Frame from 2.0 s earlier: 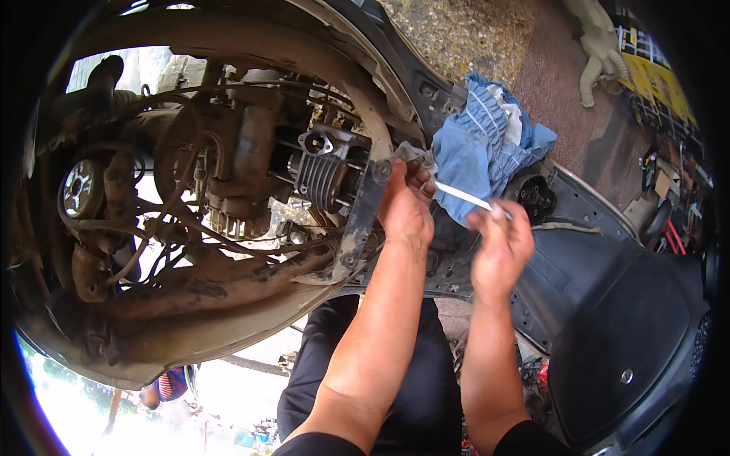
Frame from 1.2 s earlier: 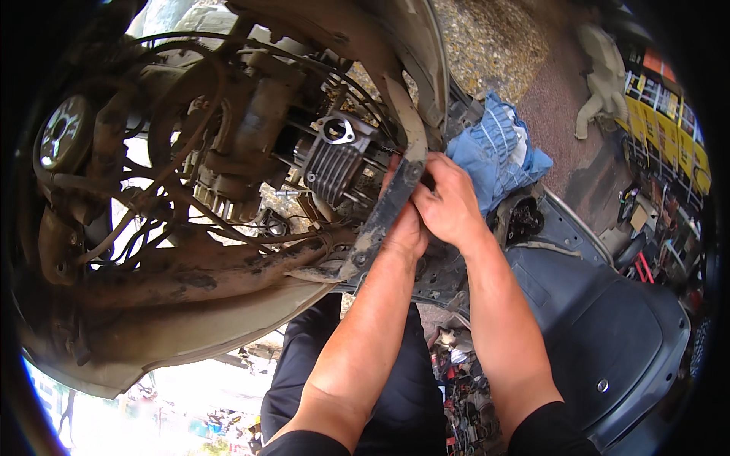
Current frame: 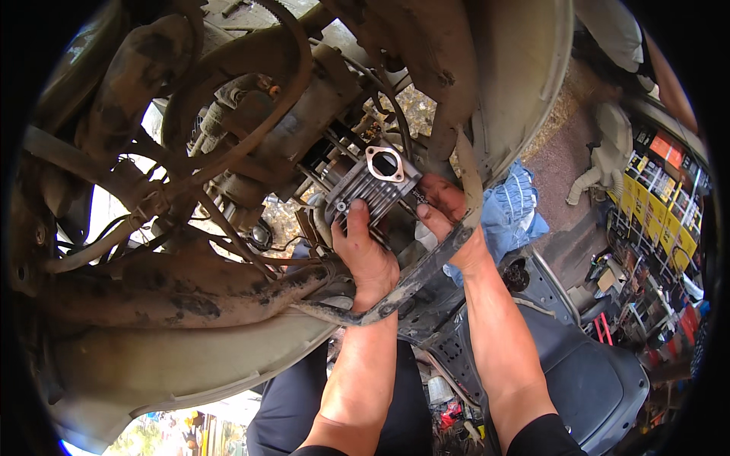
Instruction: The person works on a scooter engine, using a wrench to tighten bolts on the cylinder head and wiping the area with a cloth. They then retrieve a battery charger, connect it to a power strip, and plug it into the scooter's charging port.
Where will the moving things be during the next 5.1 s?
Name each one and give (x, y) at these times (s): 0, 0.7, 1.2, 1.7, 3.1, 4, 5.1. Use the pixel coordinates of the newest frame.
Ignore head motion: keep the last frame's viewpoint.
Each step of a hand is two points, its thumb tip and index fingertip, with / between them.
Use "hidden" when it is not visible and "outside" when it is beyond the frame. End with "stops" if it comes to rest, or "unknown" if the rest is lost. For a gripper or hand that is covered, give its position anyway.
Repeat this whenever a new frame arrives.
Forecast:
finned metal engine cylinder: (372, 187) (350, 164) (352, 164) (351, 164) (339, 153) (353, 167) (353, 167)
dark timing chain: (419, 196) (400, 185) (402, 186) (398, 186) (389, 181) (393, 191) (415, 200)
left hand: (354, 201)/(352, 192) (328, 185)/(337, 184) (331, 187)/(334, 184) (330, 189)/(333, 184) (317, 177)/(324, 174) (343, 228)/(325, 218) (435, 220)/(430, 200)
right hand: (421, 211)/(421, 195) (405, 197)/(410, 198) (405, 203)/(417, 203) (406, 205)/(417, 202) (386, 204)/(399, 188) (407, 218)/(410, 207) (412, 206)/(414, 194)

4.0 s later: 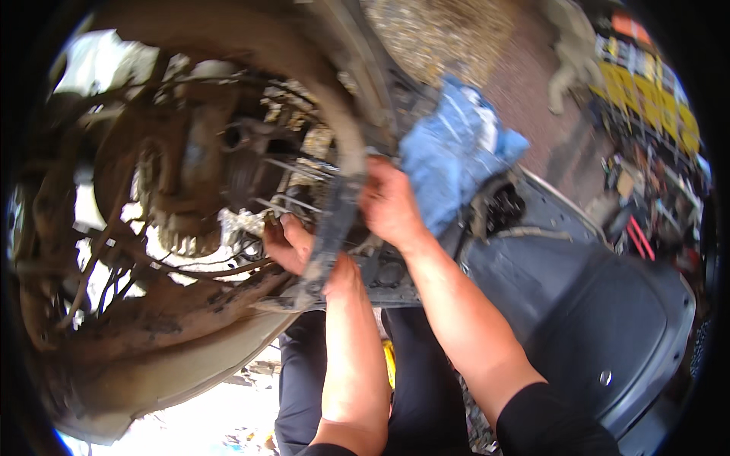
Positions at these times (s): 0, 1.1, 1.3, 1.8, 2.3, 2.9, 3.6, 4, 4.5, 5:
long black chain guide: hidden (471, 259) (471, 259) (449, 244) (455, 257) (430, 157) (443, 230) (394, 241) (410, 237) (398, 209)
dark timing chain: (322, 166) (330, 168) (331, 152) (328, 140) (335, 146) (341, 138) (338, 141) (339, 141) (331, 155) (326, 168)
left hand: (280, 221)/(271, 216) (354, 180)/(352, 161) (351, 171)/(348, 148) (372, 173)/(316, 147) (379, 174)/(325, 155) (393, 170)/(337, 142) (389, 175)/(336, 147) (391, 173)/(336, 141) (381, 193)/(323, 161) (367, 217)/(323, 163)
right hand: (346, 186)/(346, 175) (334, 174)/(333, 162) (347, 171)/(345, 157) (440, 267)/(449, 264) (447, 278)/(452, 275) (399, 199)/(418, 179) (419, 269)/(417, 248) (386, 303)/(379, 293) (426, 284)/(427, 266) (409, 230)/(395, 214)

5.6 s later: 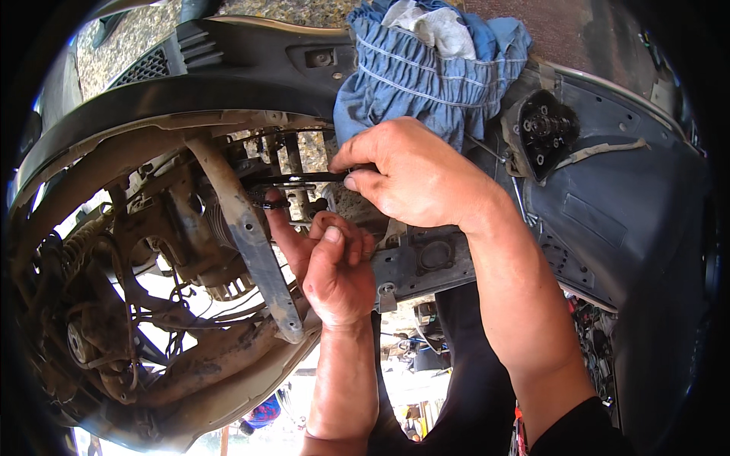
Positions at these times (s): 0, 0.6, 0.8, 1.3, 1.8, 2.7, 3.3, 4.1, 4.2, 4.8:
long black chain guide: (308, 178) (261, 194) (263, 195) hidden hidden hidden hidden hidden hidden hidden
blue cloth with elastic band: (424, 78) (424, 78) (424, 78) (424, 78) (424, 78) (424, 78) (424, 78) (424, 78) (424, 78) (436, 101)
dark timing chain: (270, 204) (282, 202) (285, 201) (294, 200) (289, 203) (290, 205) (289, 194) (315, 180) (312, 183) hidden
left hand: (336, 235)/(278, 193) (349, 235)/(292, 188) (351, 233)/(296, 186) (350, 231)/(290, 187) (350, 236)/(291, 191) (350, 232)/(289, 190) (353, 230)/(289, 182) (339, 199)/(334, 158) (334, 195)/(333, 161) (384, 187)/(374, 164)
right hand: (358, 176)/(341, 165) (314, 179)/(302, 169) (322, 173)/(310, 165) (294, 179)/(287, 168) (277, 178)/(281, 178) (275, 179)/(281, 180) (275, 173)/(289, 172) (327, 170)/(330, 155) (329, 172)/(332, 154) (451, 139)/(459, 147)

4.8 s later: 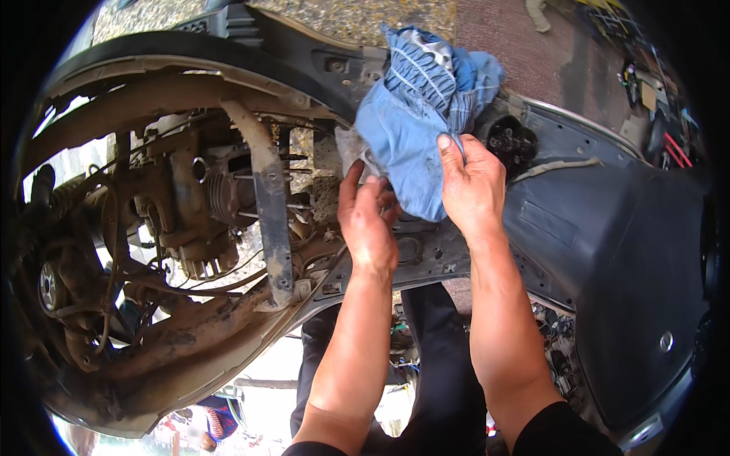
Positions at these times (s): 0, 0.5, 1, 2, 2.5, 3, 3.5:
blue cloth with elastic band: (422, 114) (424, 95) (420, 90) (400, 136) stops
left hand: (370, 180)/(360, 163) (360, 144)/(386, 142) (380, 168)/(382, 147) (393, 322)/(390, 291) (274, 367)/(265, 344) (300, 400)/(297, 386) (340, 401)/(343, 390)
right hand: (431, 144)/(436, 152) (399, 190)/(408, 166) (399, 166)/(401, 158) (414, 261)/(411, 254) (399, 273)/(402, 274) (420, 298)/(425, 287) (357, 369)/(368, 348)

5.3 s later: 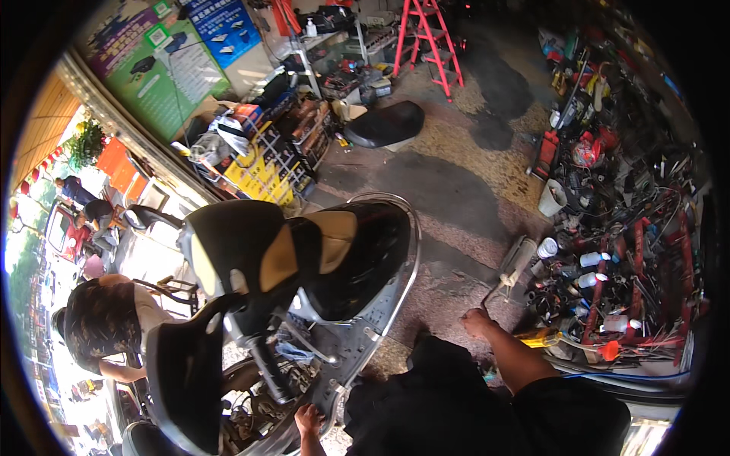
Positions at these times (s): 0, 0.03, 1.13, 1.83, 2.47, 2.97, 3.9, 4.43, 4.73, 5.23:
left hand: (309, 405)/(311, 403) (316, 404)/(318, 402) (398, 323)/(399, 329) (389, 210)/(389, 218) (323, 193)/(324, 202) (299, 179)/(300, 188) (210, 143)/(211, 143) (215, 142)/(217, 144) (212, 141)/(218, 139) (218, 147)/(219, 151)
right hand: (456, 322)/(462, 327) (457, 320)/(462, 326) (493, 216)/(497, 219) (430, 118)/(433, 122) (350, 126)/(352, 128) (222, 143)/(218, 144) (217, 135)/(219, 139) (215, 133)/(219, 137) (216, 135)/(214, 136) (219, 138)/(221, 138)

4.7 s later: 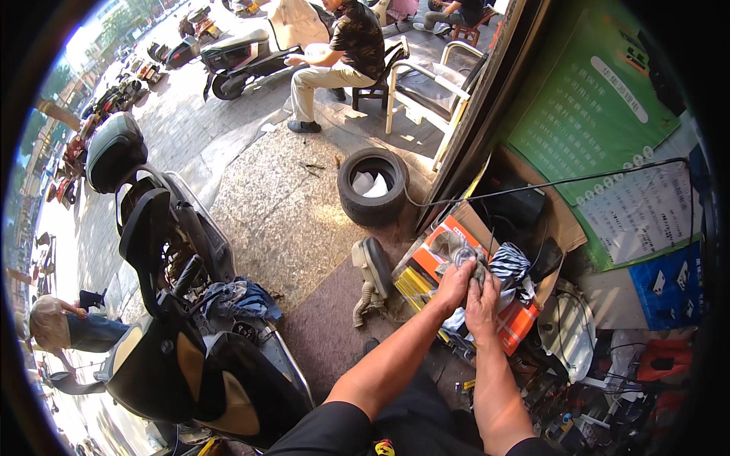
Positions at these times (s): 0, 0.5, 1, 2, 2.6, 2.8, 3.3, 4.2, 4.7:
grey rag: (461, 255) (460, 260) (447, 259) (440, 259) hidden hidden hidden hidden hidden
left hand: (469, 261)/(474, 270) (458, 269)/(456, 264) (427, 294)/(404, 276) (284, 358)/(282, 355) (284, 361)/(286, 363) (293, 342)/(295, 344) (240, 255)/(242, 257) (186, 132)/(187, 135) (194, 90)/(194, 94)
right hand: (470, 280)/(479, 267) (472, 276)/(475, 276) (458, 269)/(462, 263) (378, 276)/(383, 260) (266, 190)/(269, 186) (239, 163)/(241, 163) (257, 118)/(261, 119) (252, 75)/(256, 79) (251, 67)/(254, 70)

